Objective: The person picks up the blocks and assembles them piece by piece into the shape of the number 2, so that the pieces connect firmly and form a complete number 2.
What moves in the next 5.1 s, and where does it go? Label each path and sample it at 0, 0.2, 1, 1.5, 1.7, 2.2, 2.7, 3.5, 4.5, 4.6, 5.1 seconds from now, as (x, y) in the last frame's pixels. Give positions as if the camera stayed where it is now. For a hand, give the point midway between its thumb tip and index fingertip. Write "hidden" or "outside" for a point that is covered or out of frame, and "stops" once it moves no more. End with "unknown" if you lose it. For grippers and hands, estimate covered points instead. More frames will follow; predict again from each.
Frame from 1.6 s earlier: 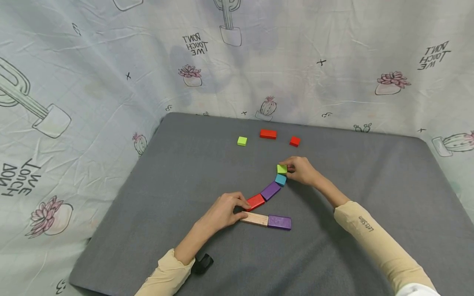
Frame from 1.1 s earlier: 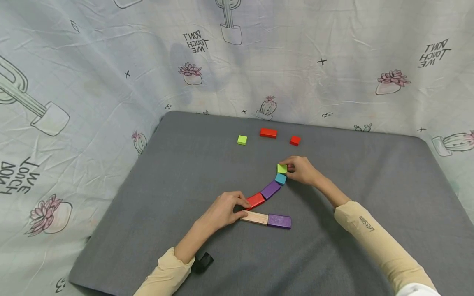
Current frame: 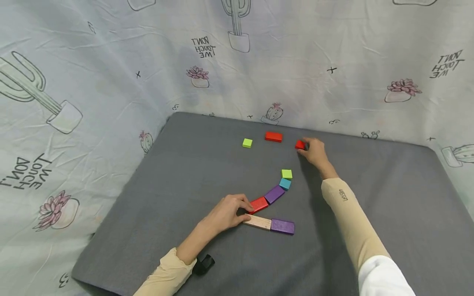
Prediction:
small red square block: (300, 145) (300, 145) (299, 137) (292, 137) (288, 141) (285, 153) (285, 159) (284, 163) stops
right hand: (300, 144) (300, 145) (298, 137) (290, 138) (286, 142) (282, 155) (283, 160) (284, 162) (277, 137) stops

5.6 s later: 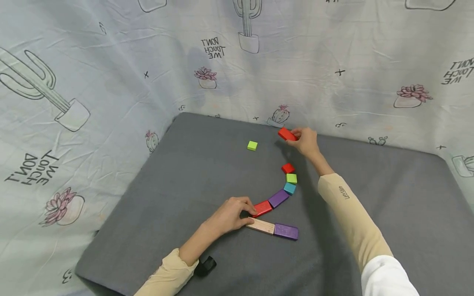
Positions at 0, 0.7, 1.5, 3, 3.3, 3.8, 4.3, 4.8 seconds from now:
red rectangular block: (287, 135) (275, 140) (271, 159) stops
lime green square block: (253, 146) (253, 146) (253, 146) (253, 146) (253, 146) (252, 145) (262, 136) (278, 124)
right hand: (288, 137) (276, 143) (272, 160) (274, 157) (271, 141) (249, 143) (259, 137) (275, 125)

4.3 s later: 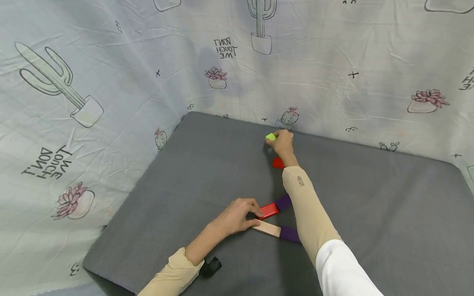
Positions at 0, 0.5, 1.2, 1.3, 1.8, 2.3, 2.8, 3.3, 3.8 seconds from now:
lime green square block: (271, 137) (288, 126) (270, 138) (268, 142) (266, 150) (262, 155) (264, 162) (266, 163) (267, 165)
right hand: (268, 138) (285, 126) (267, 139) (265, 144) (263, 152) (259, 157) (260, 163) (262, 165) (263, 166)

